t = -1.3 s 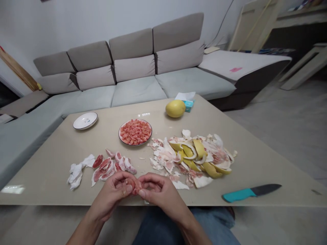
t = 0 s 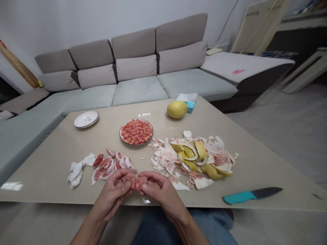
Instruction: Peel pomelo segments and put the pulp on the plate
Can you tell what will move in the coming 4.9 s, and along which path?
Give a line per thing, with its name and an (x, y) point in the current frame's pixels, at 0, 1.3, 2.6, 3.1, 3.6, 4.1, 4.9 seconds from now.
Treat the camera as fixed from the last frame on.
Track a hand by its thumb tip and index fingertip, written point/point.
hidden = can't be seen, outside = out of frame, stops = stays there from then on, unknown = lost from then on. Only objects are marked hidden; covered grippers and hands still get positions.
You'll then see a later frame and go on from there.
pink pomelo segment: (136, 183) (138, 183) (140, 181) (142, 178) (144, 176) (142, 179) (140, 182)
left hand: (132, 182)/(132, 176) (139, 188)/(134, 183) (142, 185)/(142, 194) (133, 176)/(131, 188) (142, 174)/(143, 181) (141, 175)/(145, 176) (140, 179)/(140, 178)
right hand: (141, 187)/(138, 177) (144, 177)/(140, 173) (142, 181)/(140, 173) (144, 180)/(143, 171) (145, 179)/(146, 166) (144, 183)/(142, 170) (143, 180)/(141, 179)

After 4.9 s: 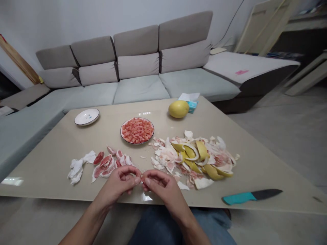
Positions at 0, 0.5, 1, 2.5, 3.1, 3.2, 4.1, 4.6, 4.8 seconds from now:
pink pomelo segment: (142, 180) (141, 178) (138, 176) (134, 178) (137, 180) stops
left hand: (141, 177)/(141, 176) (140, 177)/(139, 172) (139, 176)/(138, 171) (136, 178)/(136, 171) (139, 182)/(140, 178) (141, 183)/(140, 178) (139, 180)/(135, 172) (140, 180)/(139, 173) (139, 179)/(141, 173)

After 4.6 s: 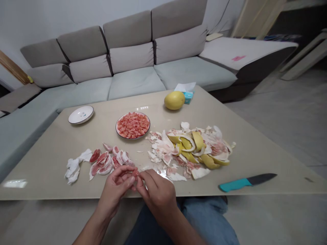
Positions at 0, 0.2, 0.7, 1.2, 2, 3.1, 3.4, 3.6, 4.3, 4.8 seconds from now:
left hand: (135, 176)/(134, 169) (134, 174)/(137, 168) (135, 180)/(132, 173) (131, 177)/(129, 171) (131, 177)/(133, 172) (130, 178)/(134, 175) (128, 179)/(136, 179) (130, 180)/(135, 180) (130, 177)/(132, 166) (134, 175)/(134, 173)
right hand: (141, 177)/(137, 179) (140, 177)/(137, 178) (140, 180)/(136, 185) (143, 181)/(139, 184) (141, 178)/(135, 176) (140, 179)/(134, 179) (137, 181)/(134, 184) (139, 181)/(135, 184) (137, 175)/(135, 172) (135, 178)/(134, 174)

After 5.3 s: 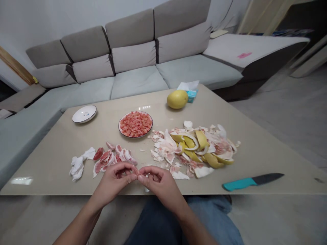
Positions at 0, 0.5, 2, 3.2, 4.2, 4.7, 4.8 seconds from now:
pink pomelo segment: (136, 176) (136, 175) (134, 171) (126, 122) (117, 159) (124, 160) (124, 160)
left hand: (137, 174)/(137, 173) (139, 177)/(137, 172) (136, 172)/(134, 168) (133, 122)/(133, 118) (120, 156)/(123, 159) (126, 158)/(128, 159) (127, 159)/(129, 157)
right hand: (137, 176)/(137, 176) (137, 175)/(135, 174) (137, 171)/(136, 171) (154, 120)/(146, 122) (154, 140)/(137, 136) (130, 160)/(127, 158) (131, 161)/(128, 159)

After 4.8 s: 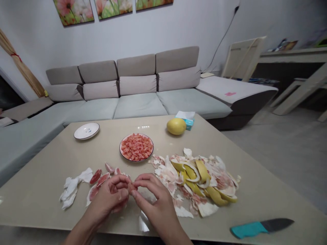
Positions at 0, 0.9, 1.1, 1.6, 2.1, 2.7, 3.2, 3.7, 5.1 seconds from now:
pink pomelo segment: (127, 189) (126, 152) (129, 140) (123, 162) (128, 191) (124, 200) (127, 207) (126, 211) (125, 209)
left hand: (130, 187)/(131, 185) (132, 150)/(131, 153) (133, 134)/(133, 133) (125, 146)/(129, 150) (125, 176)/(132, 178) (127, 203)/(124, 197) (129, 211)/(129, 203) (128, 212)/(127, 199) (126, 217)/(128, 198)
right hand: (134, 190)/(131, 187) (138, 153)/(139, 156) (138, 139)/(139, 137) (135, 169)/(134, 163) (131, 199)/(128, 193) (134, 204)/(129, 202) (140, 212)/(136, 220) (136, 214)/(136, 220) (129, 207)/(129, 215)

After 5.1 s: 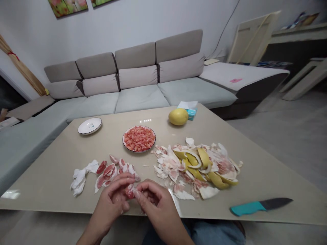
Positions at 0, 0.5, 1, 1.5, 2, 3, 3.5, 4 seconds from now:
pink pomelo segment: (130, 192) (131, 189) (121, 182) (122, 181) (131, 186) (136, 192) (126, 181) (124, 175)
left hand: (131, 198)/(132, 183) (131, 189)/(131, 182) (118, 175)/(123, 170) (127, 186)/(126, 169) (132, 190)/(134, 178) (133, 192)/(133, 186) (126, 176)/(129, 175) (123, 172)/(125, 171)
right hand: (134, 190)/(134, 197) (133, 191)/(134, 200) (139, 185)/(138, 191) (167, 166)/(164, 168) (146, 179)/(144, 168) (138, 183)/(136, 190) (142, 138)/(141, 138) (129, 173)/(128, 167)

